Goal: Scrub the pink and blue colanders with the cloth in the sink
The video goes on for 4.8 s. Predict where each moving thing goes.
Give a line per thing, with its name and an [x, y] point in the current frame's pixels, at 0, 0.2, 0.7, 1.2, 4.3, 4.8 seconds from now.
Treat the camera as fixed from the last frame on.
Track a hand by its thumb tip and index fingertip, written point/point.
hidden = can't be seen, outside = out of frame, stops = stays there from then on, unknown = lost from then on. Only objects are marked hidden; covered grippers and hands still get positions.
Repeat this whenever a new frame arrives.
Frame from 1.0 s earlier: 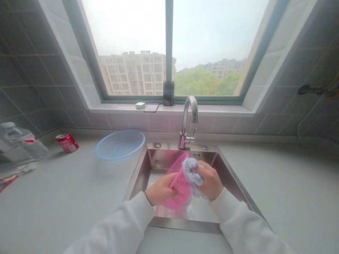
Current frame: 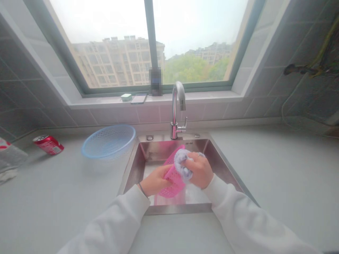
pink plastic colander: [173, 174] [173, 172] [175, 172] [174, 175] [173, 156] [167, 164]
pale lavender cloth: [183, 164] [185, 159] [189, 158] [185, 163] hidden hidden
left hand: [176, 185]/[182, 176] [176, 185]/[181, 175] [175, 188]/[182, 178] [177, 187]/[183, 178] [178, 177]/[184, 171] [170, 188]/[180, 183]
right hand: [184, 166]/[182, 167] [182, 163]/[180, 163] [187, 160]/[184, 160] [185, 164]/[184, 165] unknown

